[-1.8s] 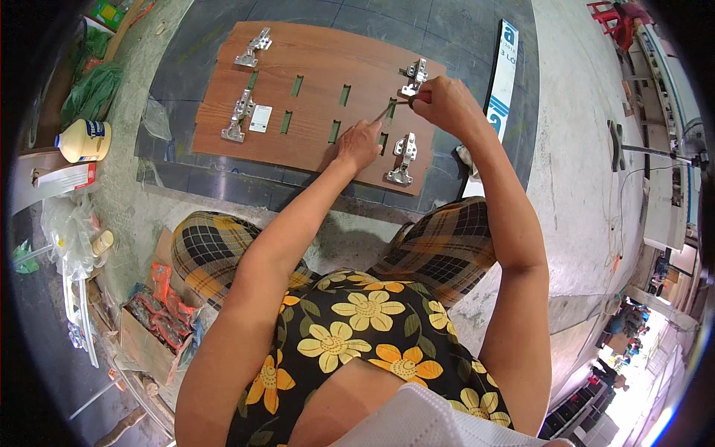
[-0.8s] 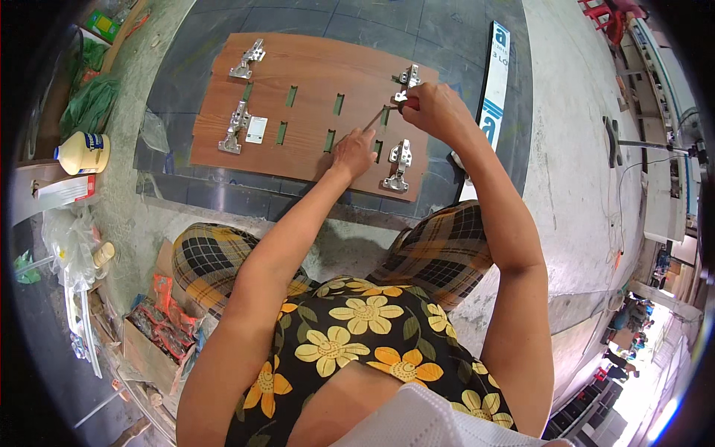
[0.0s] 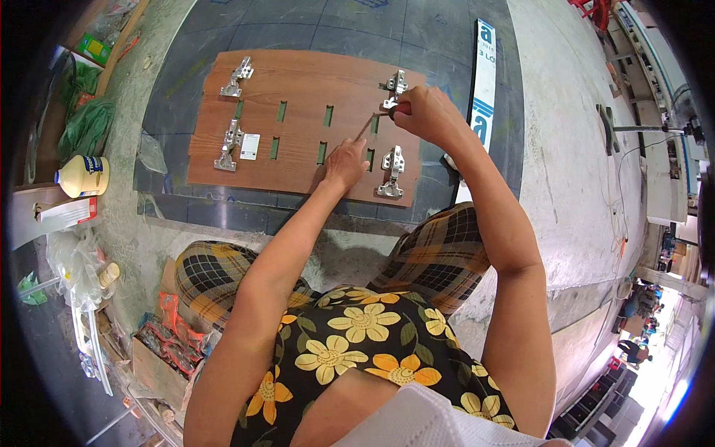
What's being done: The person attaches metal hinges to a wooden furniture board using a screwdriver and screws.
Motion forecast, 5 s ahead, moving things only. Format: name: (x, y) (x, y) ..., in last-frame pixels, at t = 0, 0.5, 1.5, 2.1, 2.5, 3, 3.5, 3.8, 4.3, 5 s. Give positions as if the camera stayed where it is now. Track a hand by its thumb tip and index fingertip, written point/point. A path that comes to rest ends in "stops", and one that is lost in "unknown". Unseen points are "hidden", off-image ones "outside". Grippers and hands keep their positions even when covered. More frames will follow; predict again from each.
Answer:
red and black screwdriver: (395, 112) (393, 110) (391, 108) (435, 80) (431, 80) (433, 83) (434, 89) (434, 87) (438, 72) (433, 70)
right hand: (401, 115)/(406, 114) (397, 111)/(400, 107) (396, 108)/(400, 106) (438, 86)/(440, 77) (434, 74)/(440, 72) (435, 77)/(444, 77) (434, 80)/(442, 81) (435, 79)/(444, 80) (439, 66)/(449, 64) (433, 67)/(441, 57)

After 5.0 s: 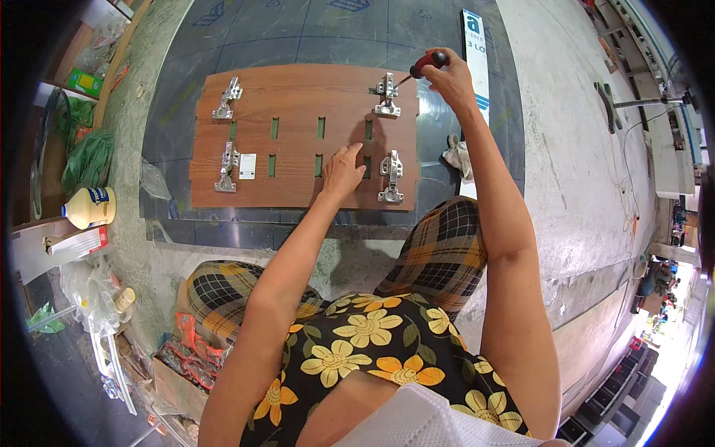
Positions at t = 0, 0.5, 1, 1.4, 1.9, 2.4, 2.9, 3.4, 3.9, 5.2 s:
red and black screwdriver: (419, 69) (418, 67) (421, 67) (430, 58) (452, 29) (454, 59) (434, 83) (425, 81) (421, 81) (422, 70)
silver metal cabinet hinge: (388, 95) (378, 89) (379, 90) (381, 88) (358, 92) (365, 90) (377, 93) stops
left hand: (362, 168)/(358, 145) (361, 167)/(357, 145) (369, 123)/(361, 99) (376, 103)/(373, 79) (356, 98)/(362, 87) (352, 93)/(363, 83) (366, 90)/(373, 84) (375, 94)/(377, 83) (371, 93)/(375, 84) (369, 96)/(372, 84)
right hand: (419, 67)/(426, 55) (421, 64)/(432, 54) (423, 66)/(430, 55) (427, 55)/(435, 46) (459, 22)/(461, 24) (468, 45)/(462, 53) (442, 75)/(441, 77) (432, 75)/(433, 74) (431, 76)/(431, 77) (425, 66)/(434, 65)

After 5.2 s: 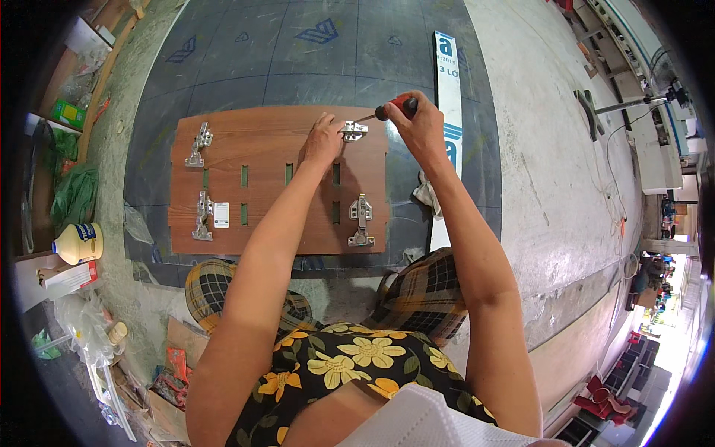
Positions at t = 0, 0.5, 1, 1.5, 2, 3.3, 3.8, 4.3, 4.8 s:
red and black screwdriver: (387, 111) (380, 109) (384, 102) (381, 96) (375, 101) (372, 112) (379, 116) (383, 120) (376, 120)
right hand: (388, 107)/(399, 103) (377, 107)/(390, 103) (383, 99)/(395, 89) (382, 93)/(393, 87) (375, 99)/(386, 91) (374, 111)/(382, 100) (380, 111)/(401, 105) (384, 114)/(403, 111) (378, 121)/(385, 104)

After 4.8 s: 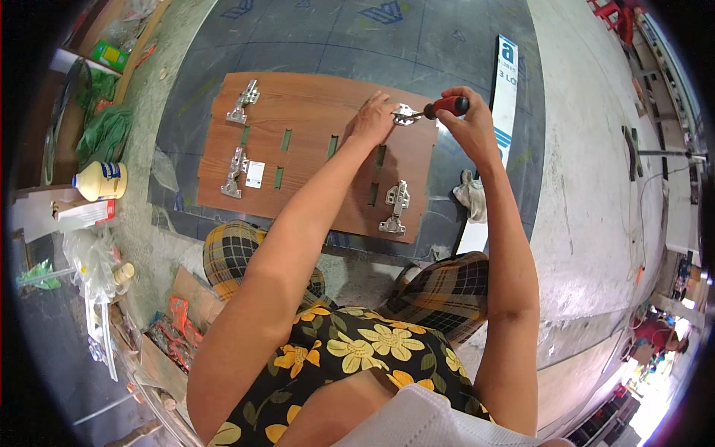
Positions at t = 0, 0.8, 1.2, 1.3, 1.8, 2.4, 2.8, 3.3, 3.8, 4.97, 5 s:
red and black screwdriver: (435, 110) (434, 102) (441, 105) (447, 103) (438, 104) (436, 108) (426, 108) (444, 103) (426, 121) (340, 134) (336, 133)
right hand: (436, 111)/(446, 95) (430, 103)/(447, 93) (446, 107)/(451, 91) (451, 107)/(456, 90) (438, 106)/(446, 88) (437, 114)/(434, 95) (427, 114)/(431, 97) (450, 107)/(452, 90) (425, 109)/(436, 97) (347, 114)/(358, 103) (344, 115)/(356, 104)

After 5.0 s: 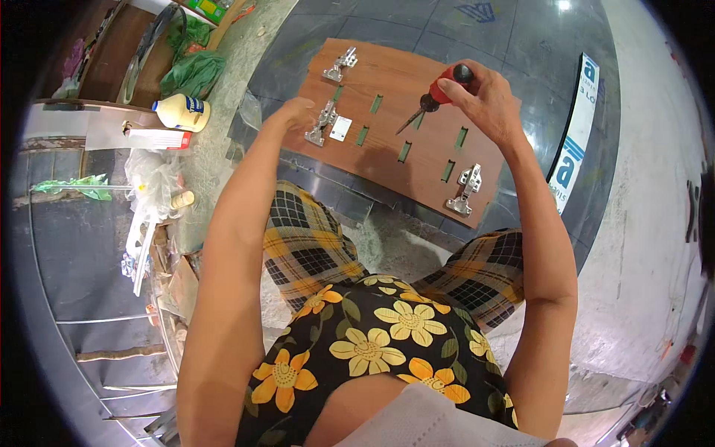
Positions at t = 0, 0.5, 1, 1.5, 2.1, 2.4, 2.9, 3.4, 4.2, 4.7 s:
red and black screwdriver: (432, 98) (380, 86) (343, 93) (342, 95) (333, 100) (343, 99) (343, 99) (341, 100) (325, 91) (317, 92)
left hand: (308, 123)/(311, 106) (339, 123)/(347, 97) (349, 118)/(354, 106) (347, 119)/(352, 107) (346, 114)/(352, 107) (349, 116)/(358, 108) (347, 117)/(352, 108) (335, 114)/(332, 105) (341, 133)/(335, 130) (342, 131)/(340, 127)
right hand: (443, 82)/(454, 79) (387, 73)/(397, 71) (343, 88)/(355, 79) (342, 93)/(352, 84) (328, 105)/(341, 89) (335, 93)/(356, 84) (341, 94)/(354, 89) (341, 100)/(351, 90) (324, 89)/(333, 80) (313, 93)/(317, 81)

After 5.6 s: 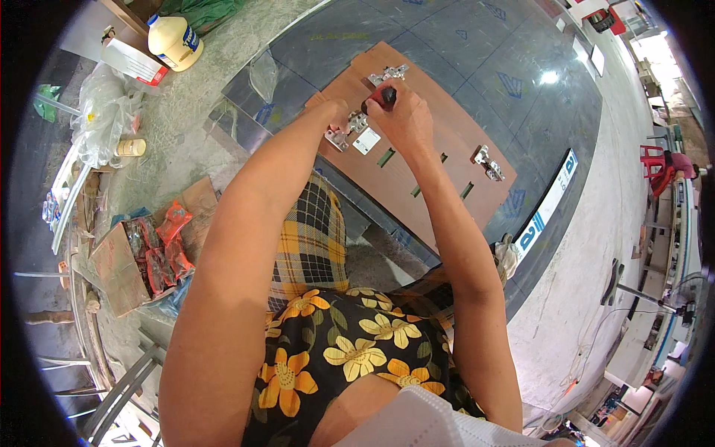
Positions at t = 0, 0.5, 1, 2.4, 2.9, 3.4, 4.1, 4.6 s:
red and black screwdriver: (374, 102) (365, 98) (373, 103) (426, 59) stops
left hand: (340, 136)/(335, 132) (345, 134)/(337, 132) (341, 134)/(337, 128) (372, 109)/(383, 89) (376, 102)/(386, 87) (381, 95)/(386, 86) (381, 110)/(385, 99) (382, 111)/(384, 100)
right hand: (369, 102)/(380, 94) (361, 99)/(375, 87) (368, 101)/(382, 95) (426, 51)/(440, 50) (423, 51)/(436, 50) (424, 49)/(433, 39) (429, 52)/(438, 44) (429, 47)/(440, 43)

